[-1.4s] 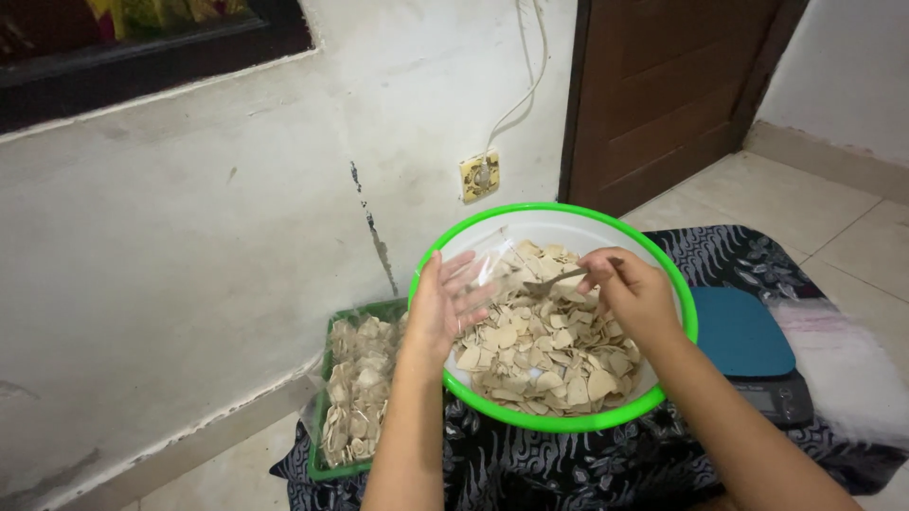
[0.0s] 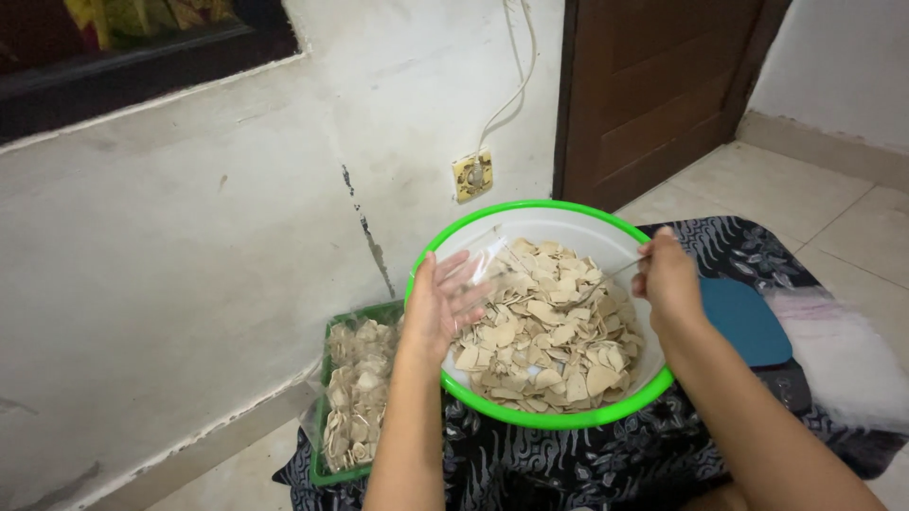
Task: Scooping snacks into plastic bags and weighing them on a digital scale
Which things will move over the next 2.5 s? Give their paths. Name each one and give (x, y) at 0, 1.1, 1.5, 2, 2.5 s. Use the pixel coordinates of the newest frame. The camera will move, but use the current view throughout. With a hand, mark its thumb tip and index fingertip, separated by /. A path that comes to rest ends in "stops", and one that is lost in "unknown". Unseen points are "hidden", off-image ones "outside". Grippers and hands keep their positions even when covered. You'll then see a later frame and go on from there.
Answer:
metal spoon: (608, 278) (580, 275) (571, 281) (561, 278) (575, 195)
right hand: (668, 233)/(642, 258) (637, 255)/(618, 255) (624, 264)/(603, 263) (623, 257)/(606, 258) (652, 148)/(619, 167)

